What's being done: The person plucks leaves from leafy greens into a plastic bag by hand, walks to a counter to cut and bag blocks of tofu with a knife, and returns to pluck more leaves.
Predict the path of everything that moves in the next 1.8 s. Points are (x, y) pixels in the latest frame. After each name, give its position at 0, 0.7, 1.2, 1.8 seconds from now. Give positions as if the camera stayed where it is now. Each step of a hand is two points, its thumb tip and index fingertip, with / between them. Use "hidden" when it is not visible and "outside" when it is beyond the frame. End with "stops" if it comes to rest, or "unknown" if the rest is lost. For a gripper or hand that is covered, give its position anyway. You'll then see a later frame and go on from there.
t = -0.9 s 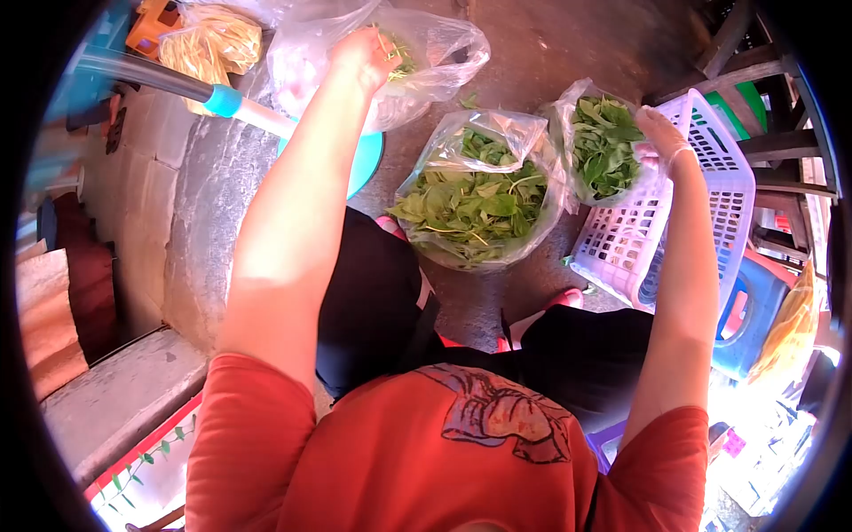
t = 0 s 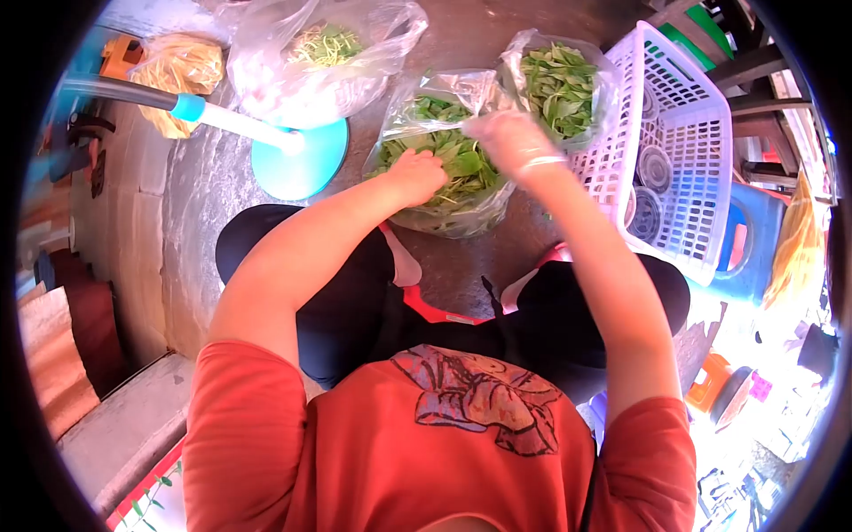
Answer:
leafy green sprig: hidden (485, 100) (483, 143) (506, 172)
left hand: (429, 194)/(436, 188) (460, 130)/(471, 136) (498, 133)/(503, 141) (501, 159)/(495, 185)
right hand: (481, 131)/(476, 129) (471, 176)/(472, 171) (520, 146)/(509, 127) (508, 152)/(489, 131)

